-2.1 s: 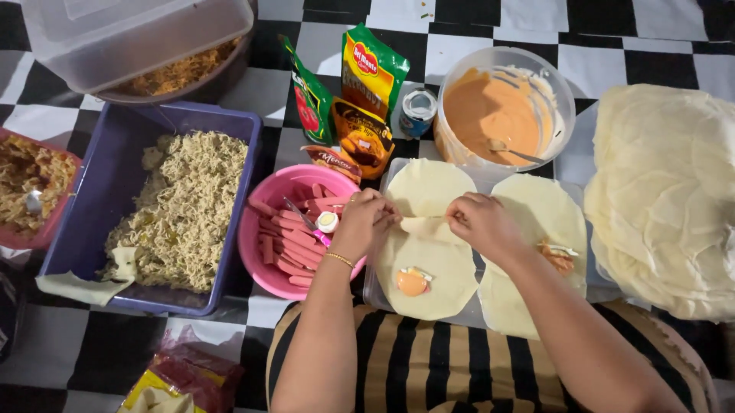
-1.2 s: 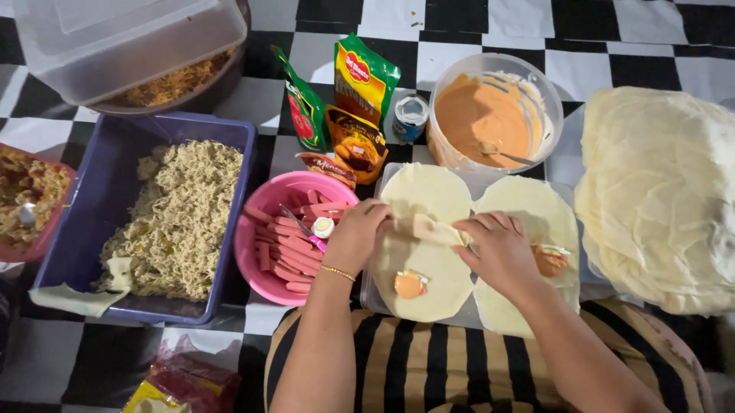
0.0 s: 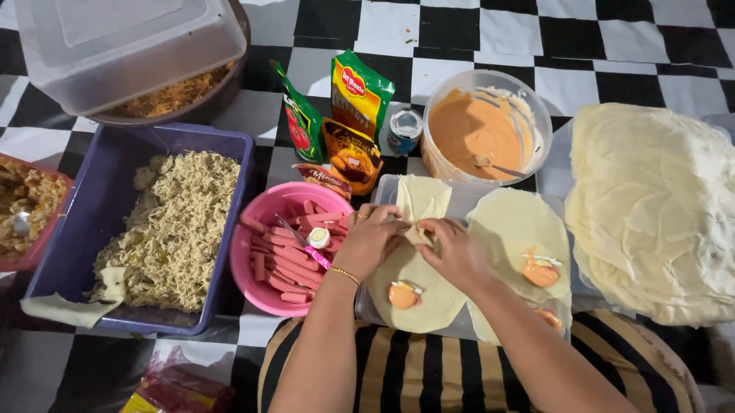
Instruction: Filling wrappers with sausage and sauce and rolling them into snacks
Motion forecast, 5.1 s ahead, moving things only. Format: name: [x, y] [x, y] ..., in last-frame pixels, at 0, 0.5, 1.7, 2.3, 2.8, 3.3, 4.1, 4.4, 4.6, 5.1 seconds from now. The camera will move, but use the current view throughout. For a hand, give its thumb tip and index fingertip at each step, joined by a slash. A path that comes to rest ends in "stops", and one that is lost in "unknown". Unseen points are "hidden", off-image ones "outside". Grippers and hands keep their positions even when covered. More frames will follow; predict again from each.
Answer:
filled pastry wrapper roll: [421, 213] [424, 204] [430, 198] [433, 179] [461, 253] [522, 305] outside [722, 355] outside hidden
left hand: [404, 241]/[407, 229] [411, 218]/[405, 209] [415, 213]/[413, 192] [416, 190]/[419, 168] [419, 211]/[472, 229] [457, 301]/[528, 276] [316, 289]/[326, 271] [284, 286]/[289, 266] [296, 283]/[301, 265] [379, 311]/[369, 287]
right hand: [423, 245]/[423, 224] [431, 214]/[428, 213] [449, 213]/[446, 194] [452, 193]/[449, 171] [484, 225]/[478, 200] [516, 337]/[531, 278] outside [713, 353]/[726, 344] outside [609, 304]/[619, 280]

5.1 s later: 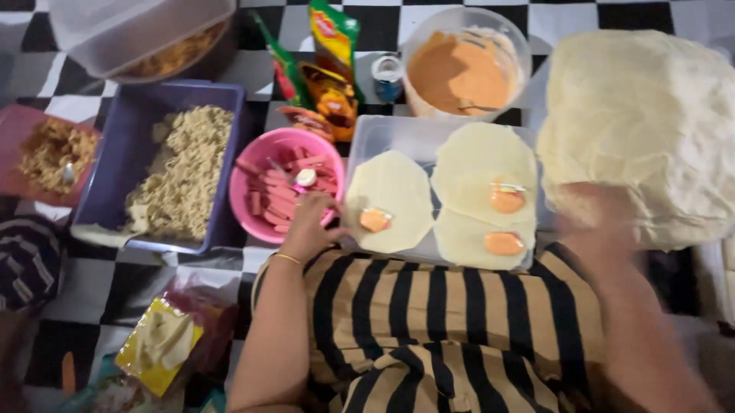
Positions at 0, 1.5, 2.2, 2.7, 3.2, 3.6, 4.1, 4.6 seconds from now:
filled pastry wrapper roll: [388, 203] [379, 189] [382, 187] [381, 182] [385, 175] [385, 166] [391, 158] [399, 141]
left hand: [351, 232]/[341, 211] [349, 211]/[350, 203] [373, 226]/[378, 202] [378, 217]/[378, 202] [380, 193]/[379, 178] [377, 174]/[377, 162] [383, 175]/[382, 163] [391, 150]/[398, 138]
right hand: [566, 221]/[574, 195] [390, 224]/[385, 200] [392, 213]/[390, 210] [387, 219]/[387, 204] [392, 189]/[397, 186] [406, 179]/[407, 171] [410, 181]/[405, 161] [418, 161]/[415, 145]

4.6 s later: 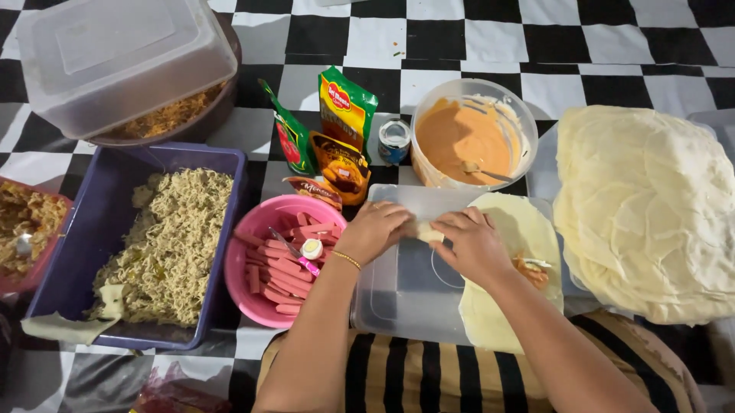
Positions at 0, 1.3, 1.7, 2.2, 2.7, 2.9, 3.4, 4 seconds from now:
filled pastry wrapper roll: [425, 231] [613, 368] outside outside outside outside outside outside
filled pastry wrapper roll: [517, 239] [517, 239] [517, 239] [517, 239] [517, 239] [517, 239] [496, 257] [491, 251]
left hand: [408, 230]/[414, 217] [516, 375]/[542, 315] [406, 335]/[404, 311] [340, 319]/[340, 310] [421, 372]/[422, 358] [453, 340]/[457, 326] [482, 303]/[479, 296] [476, 272]/[469, 267]
right hand: [438, 243]/[434, 226] [557, 339]/[536, 311] outside outside outside outside [543, 310]/[546, 307] [530, 266]/[533, 267]

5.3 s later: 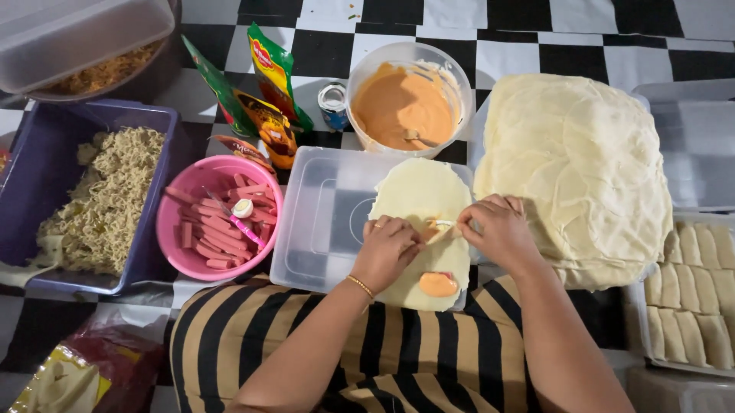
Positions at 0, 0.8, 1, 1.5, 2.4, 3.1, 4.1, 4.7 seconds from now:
filled pastry wrapper roll: [423, 203] [422, 205] [423, 208] [444, 206] [432, 203] [432, 200] [428, 186] [430, 167]
left hand: [420, 249]/[417, 243] [394, 250]/[390, 245] [391, 241]/[393, 235] [453, 255]/[449, 223] [437, 243]/[433, 220] [436, 247]/[429, 214] [419, 217]/[414, 200] [415, 192]/[413, 173]
right hand: [463, 223]/[466, 225] [437, 236]/[425, 223] [474, 227]/[465, 211] [480, 219]/[480, 221] [451, 234]/[448, 212] [453, 230]/[452, 212] [447, 210]/[448, 195] [452, 180]/[449, 171]

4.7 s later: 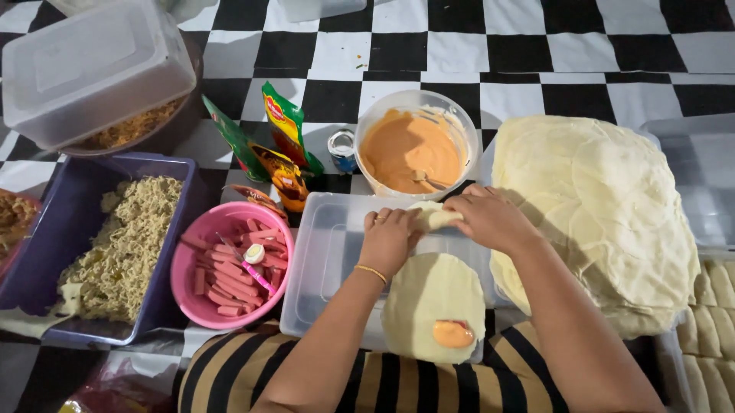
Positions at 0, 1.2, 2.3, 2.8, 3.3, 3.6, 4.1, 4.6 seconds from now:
filled pastry wrapper roll: [432, 216] [447, 406] outside outside outside outside stops
left hand: [420, 234]/[417, 215] [372, 286]/[443, 284] [338, 322]/[335, 314] [349, 335]/[347, 325] [423, 363]/[418, 343] [436, 346]/[430, 340] [421, 309]/[413, 308] [410, 333]/[404, 315]
right hand: [456, 222]/[453, 213] [453, 395]/[441, 298] outside outside [707, 312]/[723, 287] [488, 341]/[492, 331] [471, 313]/[472, 310] [449, 339]/[433, 327]

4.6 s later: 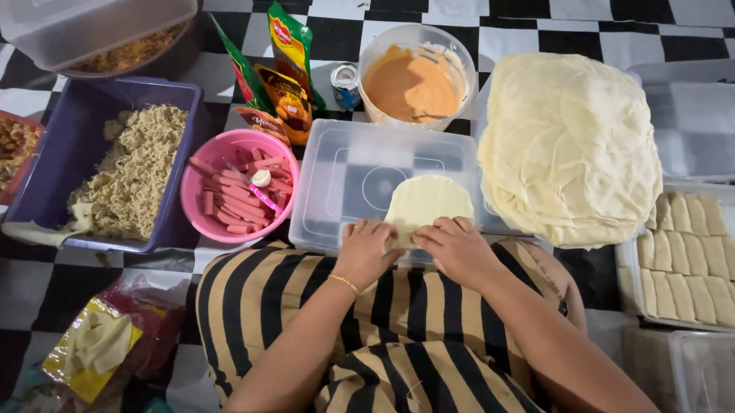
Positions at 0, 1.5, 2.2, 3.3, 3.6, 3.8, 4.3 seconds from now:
filled pastry wrapper roll: [428, 213] [421, 208] [423, 207] [422, 185] stops
left hand: [398, 251]/[394, 234] [424, 243]/[421, 224] [424, 243]/[421, 221] [407, 196]/[415, 192] [406, 196]/[405, 183] [407, 198]/[407, 185] [406, 198]/[393, 166]
right hand: [434, 249]/[420, 238] [442, 233]/[439, 231] [443, 237]/[442, 220] [438, 172]/[419, 162] [440, 163]/[424, 149] [441, 165]/[424, 151] [420, 164]/[402, 158]

